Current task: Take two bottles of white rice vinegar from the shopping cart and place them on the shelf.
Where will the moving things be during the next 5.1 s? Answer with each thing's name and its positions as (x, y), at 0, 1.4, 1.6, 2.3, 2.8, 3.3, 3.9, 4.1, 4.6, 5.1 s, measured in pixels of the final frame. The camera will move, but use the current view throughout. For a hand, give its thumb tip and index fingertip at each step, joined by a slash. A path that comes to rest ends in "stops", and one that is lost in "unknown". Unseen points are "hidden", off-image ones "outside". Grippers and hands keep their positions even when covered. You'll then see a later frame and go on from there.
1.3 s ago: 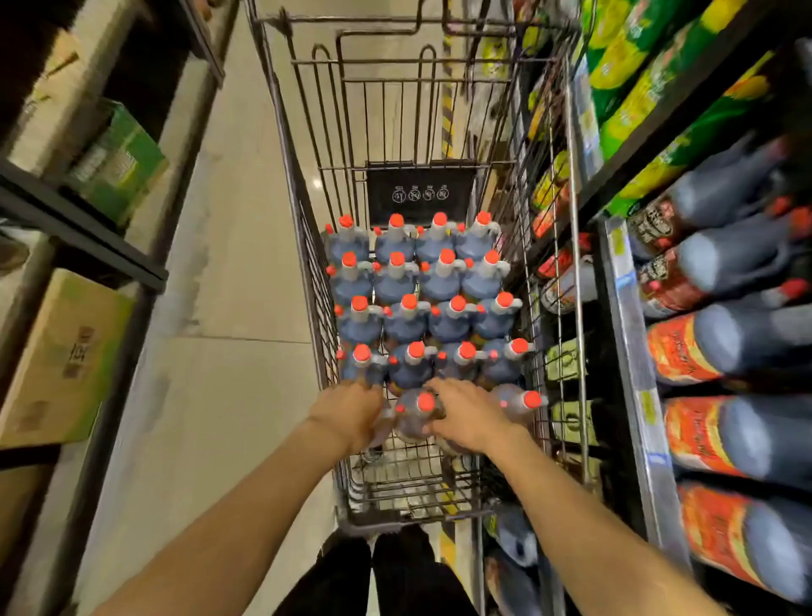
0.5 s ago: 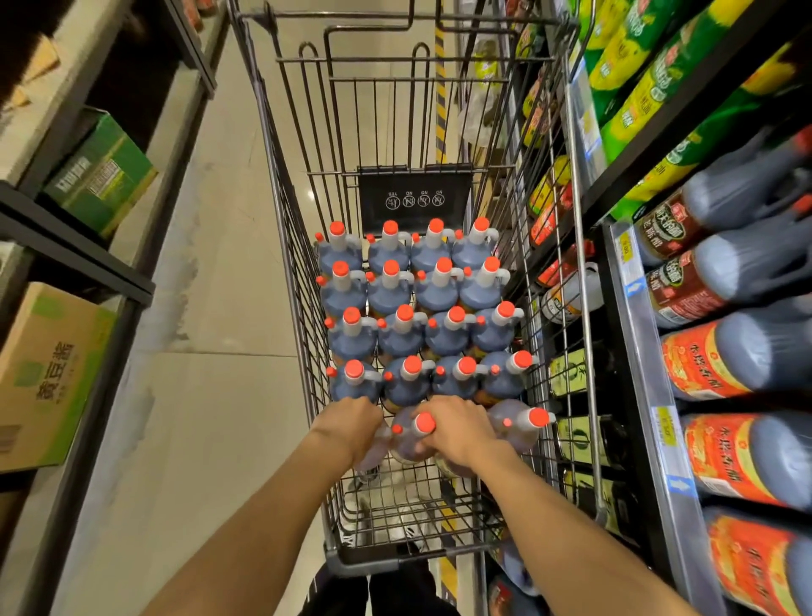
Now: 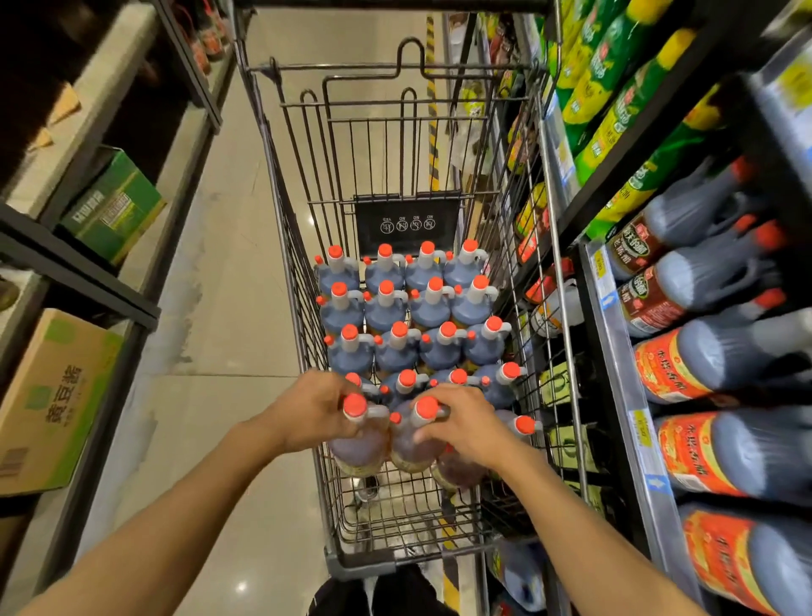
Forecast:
white rice vinegar jug with yellow label: (359, 439) outside outside hidden hidden hidden outside outside outside outside
white rice vinegar jug with yellow label: (416, 434) hidden hidden hidden hidden hidden hidden hidden hidden outside

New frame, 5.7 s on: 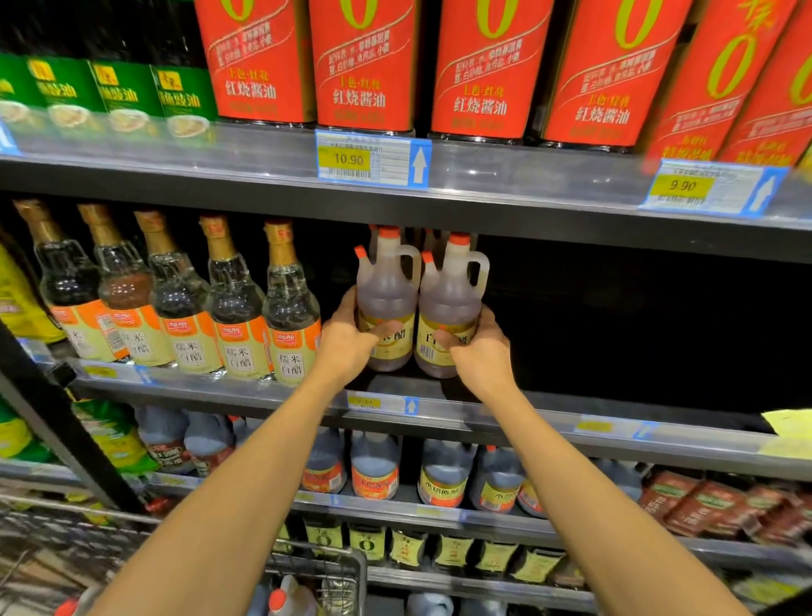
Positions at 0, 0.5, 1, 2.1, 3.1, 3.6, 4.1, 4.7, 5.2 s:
white rice vinegar jug with yellow label: (386, 305) (388, 299) (388, 296) (396, 248) stops
white rice vinegar jug with yellow label: (448, 311) (447, 305) (448, 302) (461, 250) stops
white rice vinegar jug with yellow label: (291, 601) (291, 601) (291, 601) (291, 601) outside outside outside (258, 615) (258, 524)
left hand: (397, 323)/(366, 285) (399, 315)/(372, 282) (400, 315)/(368, 277) outside outside outside outside outside outside/(135, 583)
right hand: (438, 332)/(462, 308) (438, 326)/(463, 301) (439, 319)/(467, 301) outside/(284, 583) outside outside outside outside/(248, 610) (254, 568)/(244, 484)

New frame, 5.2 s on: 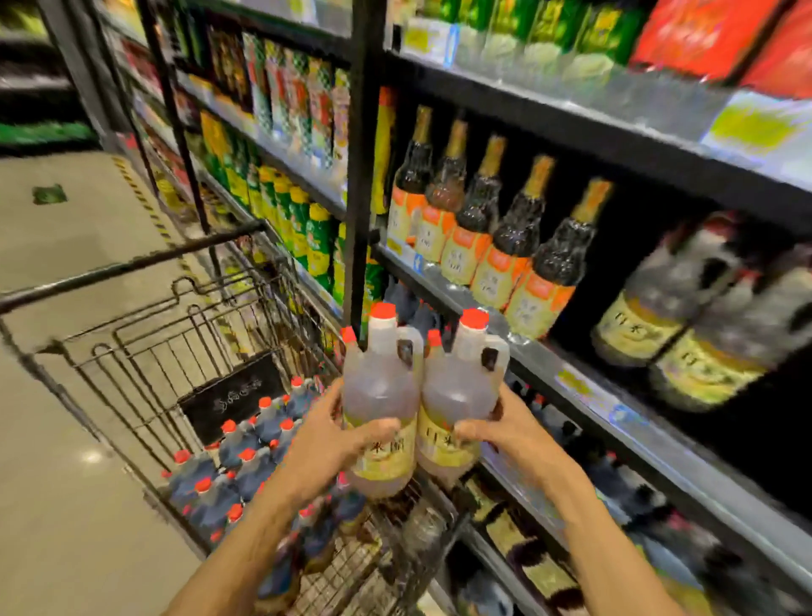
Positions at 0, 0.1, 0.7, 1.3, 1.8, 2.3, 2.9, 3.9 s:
white rice vinegar jug with yellow label: (379, 409) (407, 394) (642, 381) (654, 324) (669, 311) (650, 316) (641, 322) (642, 319)
white rice vinegar jug with yellow label: (457, 406) (490, 398) (762, 462) (749, 389) (756, 364) (730, 370) stops
left hand: (403, 434)/(376, 382) (425, 418)/(406, 369) (682, 381)/(652, 371) (692, 315)/(660, 322) (697, 326)/(665, 289) (661, 349)/(639, 300) (643, 354)/(623, 311) (645, 366)/(618, 311)
right hand: (446, 431)/(454, 374) (479, 427)/(488, 372) (776, 444)/(740, 425) (764, 359)/(734, 373) (745, 364)/(763, 348) (697, 390)/(743, 362) (705, 403)/(742, 373) (682, 392)/(750, 379)

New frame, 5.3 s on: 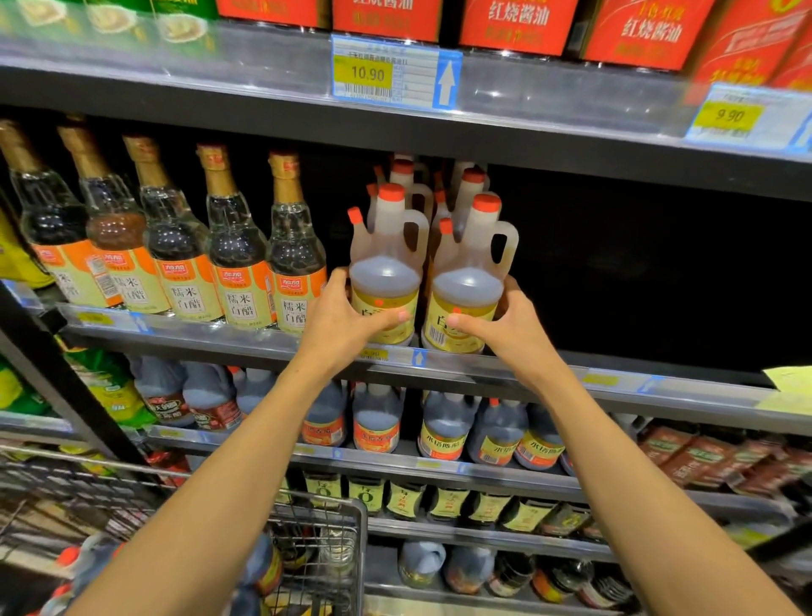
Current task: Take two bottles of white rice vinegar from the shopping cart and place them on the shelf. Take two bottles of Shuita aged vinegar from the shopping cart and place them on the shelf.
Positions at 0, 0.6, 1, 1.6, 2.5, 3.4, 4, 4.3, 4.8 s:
white rice vinegar jug with yellow label: (384, 273) (387, 292) stops
left hand: (407, 314)/(370, 275) (320, 385)/(280, 332) outside/(99, 581) outside outside outside outside outside outside
right hand: (447, 319)/(475, 278) (466, 341)/(496, 308) (313, 566)/(306, 521) outside outside outside outside outside outside/(276, 615)

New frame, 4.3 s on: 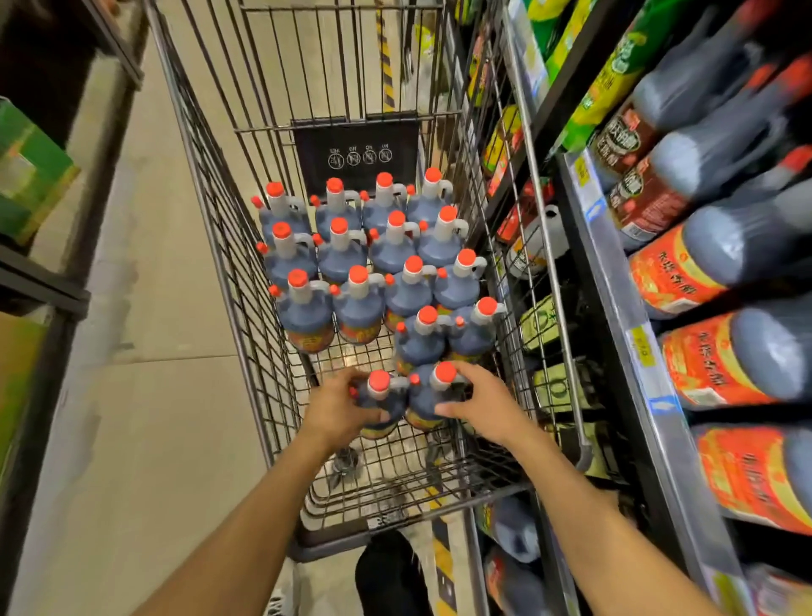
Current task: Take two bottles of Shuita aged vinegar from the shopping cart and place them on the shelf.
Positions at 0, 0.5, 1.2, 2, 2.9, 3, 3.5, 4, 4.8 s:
dark Shuita aged vinegar jug: (378, 404) (377, 399) (390, 379) hidden hidden hidden hidden hidden hidden
dark Shuita aged vinegar jug: (433, 396) (434, 396) (459, 384) hidden hidden hidden hidden hidden hidden
left hand: (389, 418)/(373, 380) (391, 441)/(369, 385) (405, 424)/(389, 359) unknown
right hand: (437, 412)/(435, 376) (438, 431)/(434, 381) (456, 426)/(450, 386) unknown

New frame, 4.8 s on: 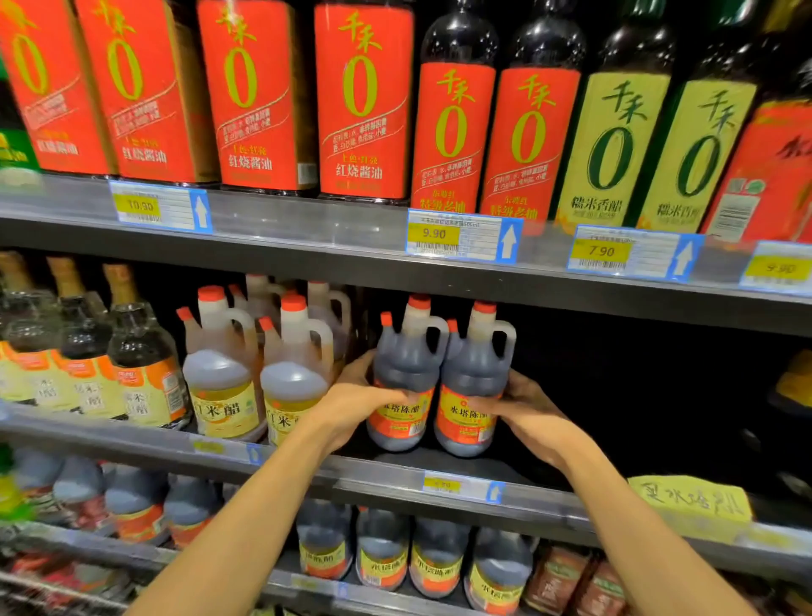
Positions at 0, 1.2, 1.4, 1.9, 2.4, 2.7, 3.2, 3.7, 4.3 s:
dark Shuita aged vinegar jug: (405, 378) (399, 363) (398, 354) (394, 342) (393, 339) (392, 337) (392, 333) stops
dark Shuita aged vinegar jug: (472, 384) (463, 369) (457, 361) (452, 349) (448, 345) (447, 344) (445, 340) stops
left hand: (417, 403)/(405, 358) (417, 391)/(382, 375) (415, 377)/(378, 361) (410, 367)/(377, 350) (411, 362)/(379, 345) (410, 357)/(378, 341) (410, 355)/(378, 340) (409, 352)/(379, 336) (407, 349)/(376, 334)
right hand: (466, 407)/(465, 372) (448, 398)/(472, 367) (443, 387)/(468, 358) (439, 375)/(460, 349) (436, 368)/(455, 343) (435, 365)/(453, 341) (434, 359)/(451, 337) stops

